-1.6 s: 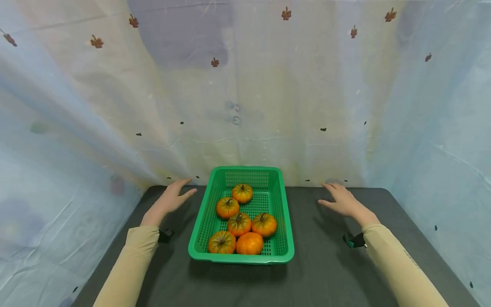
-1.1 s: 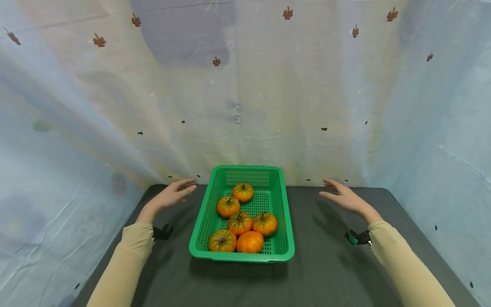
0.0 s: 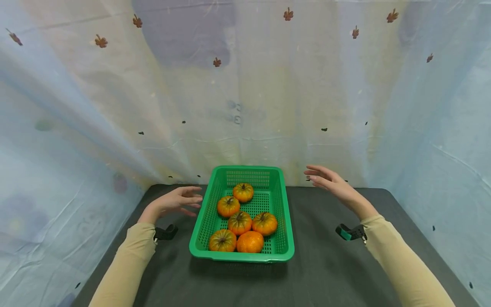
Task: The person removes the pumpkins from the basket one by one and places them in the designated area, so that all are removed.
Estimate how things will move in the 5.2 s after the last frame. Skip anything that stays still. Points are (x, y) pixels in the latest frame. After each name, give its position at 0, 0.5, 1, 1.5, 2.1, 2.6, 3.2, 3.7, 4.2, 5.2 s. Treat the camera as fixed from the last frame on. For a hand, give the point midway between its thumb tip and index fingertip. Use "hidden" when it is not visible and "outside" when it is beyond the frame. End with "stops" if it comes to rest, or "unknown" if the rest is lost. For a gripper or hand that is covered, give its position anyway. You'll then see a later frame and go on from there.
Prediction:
right hand: (307, 173) (289, 175) (269, 182) (254, 194) (248, 203) (248, 208) (247, 214) (254, 219) (257, 222) (258, 221)

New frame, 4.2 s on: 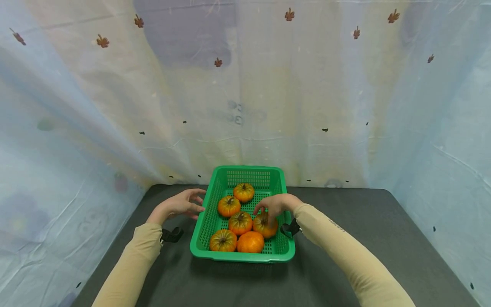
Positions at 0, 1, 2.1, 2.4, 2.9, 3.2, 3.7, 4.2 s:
small orange pumpkin: (265, 226) (266, 227) (263, 211) (267, 201) (289, 185) (301, 183) (313, 186) (313, 199)
right hand: (258, 222) (258, 221) (259, 206) (265, 194) (289, 180) (301, 177) (314, 181) (315, 193)

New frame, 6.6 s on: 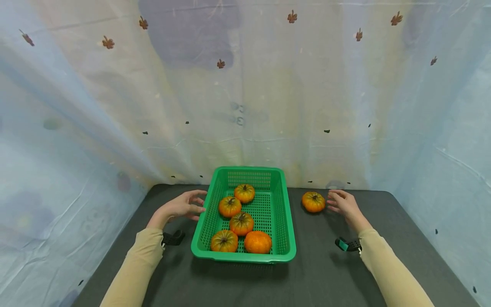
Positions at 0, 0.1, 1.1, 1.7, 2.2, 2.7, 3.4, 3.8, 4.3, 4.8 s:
right hand: (328, 191) (329, 188) (295, 171) (264, 185) (249, 207) (241, 222) (239, 234) (242, 239) (249, 246) (251, 245)

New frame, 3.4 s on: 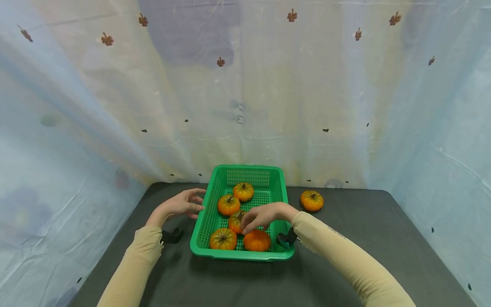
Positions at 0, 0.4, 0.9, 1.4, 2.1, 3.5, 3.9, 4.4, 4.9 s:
small orange pumpkin: (257, 241) (257, 241) (263, 243) (266, 243) (267, 241) (278, 209) (302, 199) (327, 197) (339, 202)
right hand: (238, 232) (241, 238) (248, 244) (250, 243) (255, 244) (275, 206) (301, 196) (327, 195) (339, 202)

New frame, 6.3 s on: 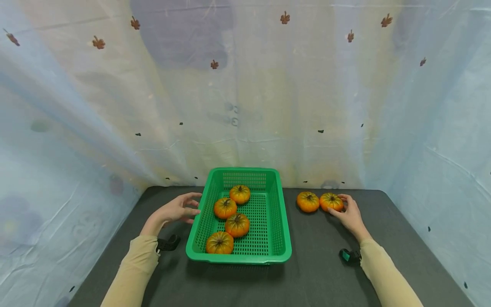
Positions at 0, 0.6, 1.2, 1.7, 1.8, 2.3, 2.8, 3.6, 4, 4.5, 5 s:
right hand: (332, 202) (331, 202) (334, 194) (320, 178) (315, 176) (288, 177) (267, 184) (237, 196) (230, 207) (227, 218) (228, 224)

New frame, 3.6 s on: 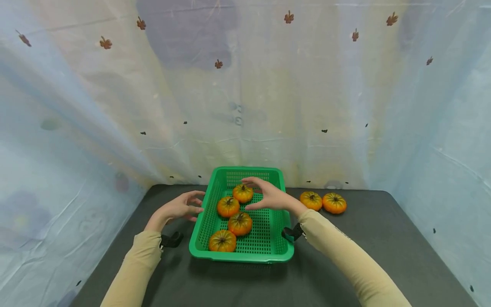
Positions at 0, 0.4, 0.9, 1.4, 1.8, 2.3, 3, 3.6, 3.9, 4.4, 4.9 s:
small orange pumpkin: (240, 224) (240, 224) (240, 224) (240, 224) (240, 225) (240, 225) (242, 227) (242, 226) (242, 227) (244, 226) (250, 210)
right hand: (240, 195) (233, 206) (229, 216) (231, 223) (233, 225) (235, 226) (237, 227) (237, 226) (238, 227) (239, 225) (246, 209)

